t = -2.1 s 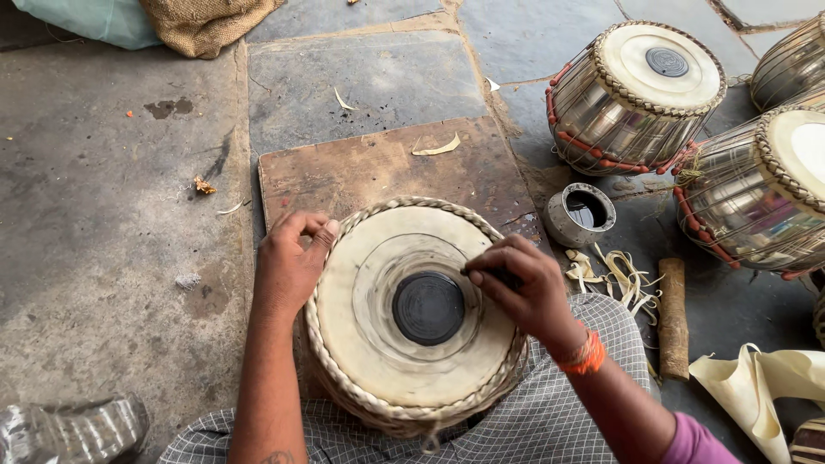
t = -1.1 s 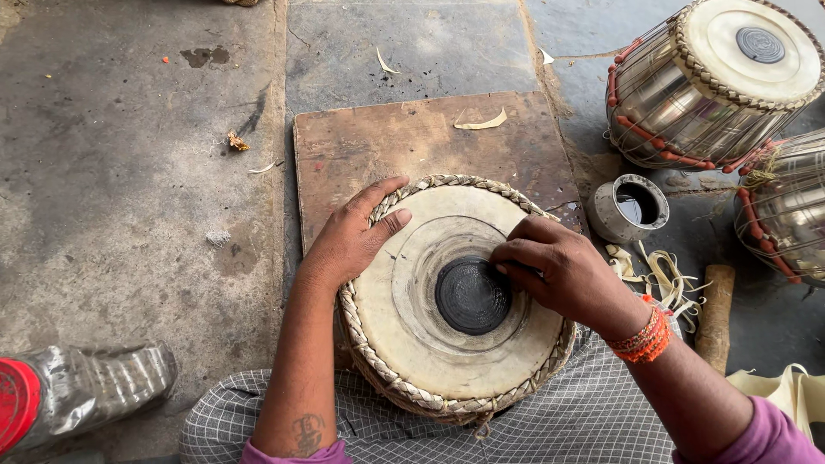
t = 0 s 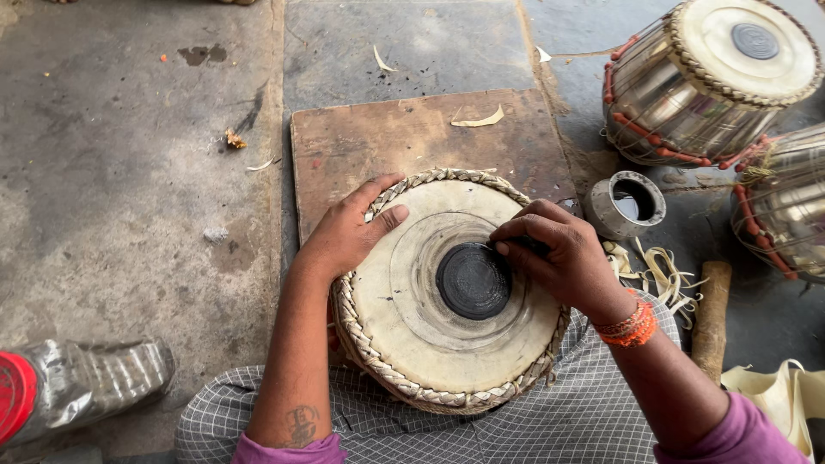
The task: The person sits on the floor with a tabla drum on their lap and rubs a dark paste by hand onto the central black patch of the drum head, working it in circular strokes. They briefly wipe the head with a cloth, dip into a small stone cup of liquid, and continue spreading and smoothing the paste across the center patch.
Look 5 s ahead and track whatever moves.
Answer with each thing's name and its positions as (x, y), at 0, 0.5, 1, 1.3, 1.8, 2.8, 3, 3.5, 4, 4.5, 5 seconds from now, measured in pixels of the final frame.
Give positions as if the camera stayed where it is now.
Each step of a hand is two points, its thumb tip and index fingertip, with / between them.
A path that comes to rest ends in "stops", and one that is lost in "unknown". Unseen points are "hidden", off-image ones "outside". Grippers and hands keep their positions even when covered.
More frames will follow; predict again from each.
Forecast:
tabla drum with braided rim and black patch: (451, 290) (445, 291) (438, 287) (429, 291) (414, 289) (408, 274) (452, 290) stops
small dark rubbing stone: (520, 245) (523, 274) (604, 231) (565, 252) (577, 258) stops
grey cloth rag: hidden hidden hidden hidden hidden (715, 420) (779, 455) (607, 398) (612, 446) (609, 376) (594, 378)
left hand: (408, 215)/(395, 179) (397, 206)/(395, 178) (381, 204)/(378, 177) (369, 208)/(365, 181) (354, 209)/(354, 184) (342, 197)/(330, 175) (421, 222)/(409, 190) (561, 332)/(569, 338) (581, 405)/(574, 395) (414, 214)/(398, 189) (381, 210)/(386, 185)
right hand: (501, 252)/(498, 237) (510, 276)/(506, 263) (581, 231)/(577, 223) (550, 239)/(553, 230) (605, 231)/(609, 216) (778, 389)/(772, 386) outside (679, 416)/(663, 404) outside (588, 284)/(568, 238) (522, 271)/(491, 244)

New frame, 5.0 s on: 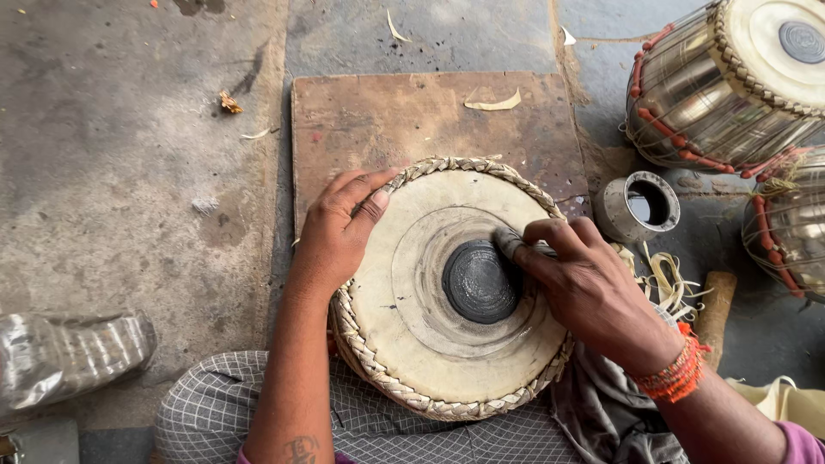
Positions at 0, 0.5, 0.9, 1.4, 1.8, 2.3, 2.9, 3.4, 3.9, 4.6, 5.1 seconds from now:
tabla drum with braided rim and black patch: (451, 287) (455, 285) (453, 275) (456, 290) (456, 290) (460, 278) (468, 293) (463, 292) (462, 293) (464, 309) (464, 309)
grey cloth rag: (599, 393) (647, 418) (633, 430) (597, 403) (669, 407) (631, 418) (618, 384) (615, 387) (656, 391) (636, 404) (625, 399)
left hand: (386, 197)/(392, 169) (381, 192)/(385, 170) (372, 215)/(352, 184) (520, 339)/(514, 347) outside/(631, 461) (370, 218)/(350, 208) (401, 197)/(408, 169) (399, 197)/(407, 171) (390, 200)/(399, 173) (554, 359)/(548, 351) (587, 392)/(565, 374)
right hand: (531, 274)/(502, 242) (541, 342)/(522, 305) (658, 368)/(609, 367) (596, 408)/(570, 373) (721, 399)/(666, 327) (546, 277)/(543, 246) (519, 238)/(489, 207) (534, 267)/(504, 242) (534, 322)/(513, 291) (647, 349)/(608, 341) (706, 402)/(621, 338)

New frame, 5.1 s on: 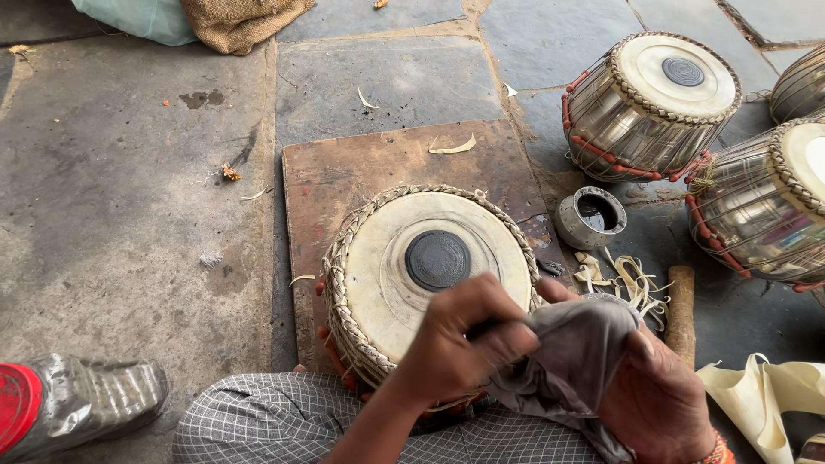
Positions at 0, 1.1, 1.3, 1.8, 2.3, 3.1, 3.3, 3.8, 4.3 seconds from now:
tabla drum with braided rim and black patch: (429, 294) (448, 294) (449, 299) (447, 299) (447, 299) (437, 287) stops
grey cloth rag: (574, 354) (569, 326) (575, 358) (578, 374) (582, 330) (577, 376) (534, 380) (597, 391) (593, 381)
left hand: (533, 344)/(519, 339) (385, 218)/(379, 197) (377, 225)/(378, 205) (376, 229)/(377, 211) (373, 228)/(375, 213) (510, 343)/(509, 353) (472, 321)/(471, 334) (576, 459)/(573, 439) (361, 237)/(337, 232)
right hand: (640, 349)/(572, 312) (555, 274)/(530, 236) (497, 259)/(467, 229) (499, 287)/(473, 269) (496, 329)/(480, 305) (604, 354)/(593, 356) (588, 418)/(553, 400) (690, 387)/(632, 339) (500, 295)/(489, 266)

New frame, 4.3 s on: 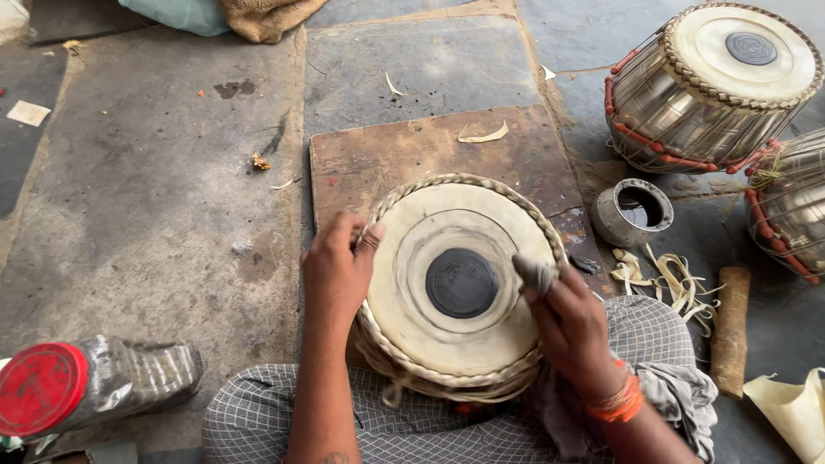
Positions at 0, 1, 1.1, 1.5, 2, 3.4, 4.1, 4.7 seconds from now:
grey cloth rag: (625, 393) (603, 400) (605, 399) (639, 372) (580, 389) (597, 378) (604, 373) (617, 335)
left hand: (384, 231)/(361, 225) (389, 225)/(395, 202) (389, 225)/(394, 203) (385, 225)/(390, 203) (495, 296)/(490, 266) (371, 223)/(349, 239) (393, 223)/(393, 201) (391, 226)/(390, 204)
right hand: (527, 296)/(516, 265) (543, 315)/(521, 295) (546, 323)/(524, 300) (537, 355)/(518, 329) (619, 378)/(570, 383) (545, 271)/(532, 249) (539, 288)/(518, 267) (522, 337)/(515, 309)

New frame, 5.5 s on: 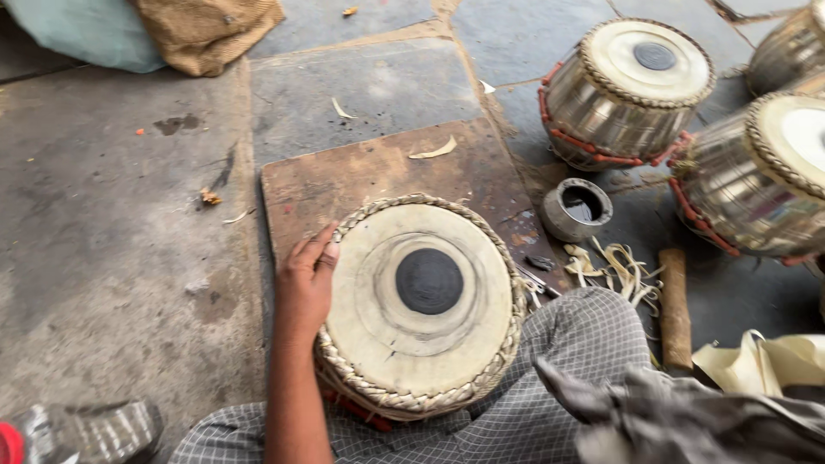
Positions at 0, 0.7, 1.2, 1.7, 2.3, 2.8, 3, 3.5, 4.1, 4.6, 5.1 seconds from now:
tabla drum with braided rim and black patch: (416, 307) (396, 316) (406, 309) (406, 306) (410, 303) (432, 298) (435, 297) (431, 299) (435, 296) (435, 297) (430, 302)
grey cloth rag: (670, 419) (595, 393) stops
metal scraper with wooden handle: (538, 282) (538, 282) (523, 238) (521, 223) (518, 223) (536, 226) (499, 255) (528, 268) (523, 261) (521, 277) (524, 276)
left hand: (336, 246)/(333, 223) (324, 244)/(326, 221) (332, 250)/(332, 228) (334, 254)/(334, 230) (338, 246)/(339, 223) (352, 237)/(348, 216) (362, 237)/(351, 212) (371, 230)/(366, 205) (368, 229)/(365, 205) (364, 229)/(362, 208) (386, 240)/(362, 206)
right hand: (805, 402)/(752, 380) (509, 256)/(512, 251) (503, 221)/(509, 206) (500, 199)/(503, 201) (493, 191)/(496, 186) (533, 194)/(521, 185) (484, 262)/(462, 236) (460, 267)/(435, 244) (454, 279)/(430, 261) (464, 287)/(436, 273) (463, 274)/(443, 258)

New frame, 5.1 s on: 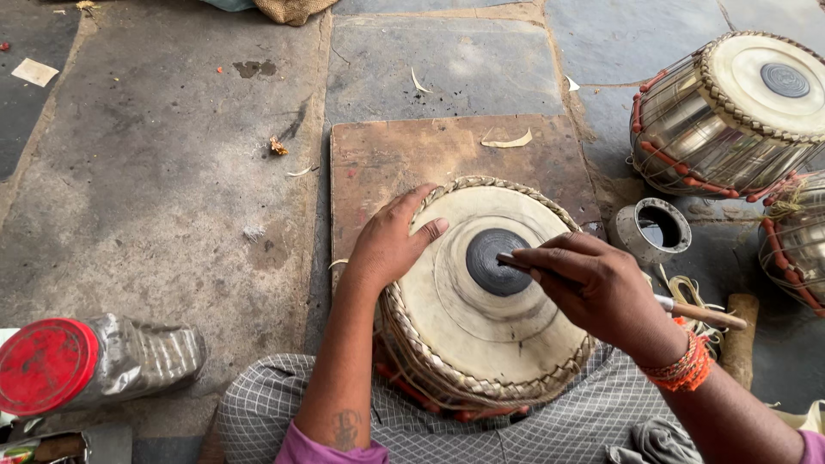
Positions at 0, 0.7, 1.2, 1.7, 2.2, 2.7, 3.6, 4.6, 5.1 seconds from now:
metal scraper with wooden handle: (632, 295) (617, 282) (609, 290) (620, 295) (613, 276) (616, 290) (612, 295) (611, 295) (605, 304)
left hand: (451, 225)/(430, 185) (449, 230)/(429, 192) (447, 229)/(427, 194) (427, 231)/(391, 211) (452, 225)/(438, 190) (455, 225)/(441, 189) (453, 227)/(442, 193) (459, 228)/(445, 191) (453, 224)/(429, 197)
right hand: (532, 276)/(515, 255) (508, 264)/(491, 236) (504, 271)/(482, 245) (524, 269)/(509, 249) (511, 266)/(486, 244) (516, 286)/(480, 258) (517, 309)/(485, 286) (504, 292)/(472, 267) (509, 313)/(483, 291)

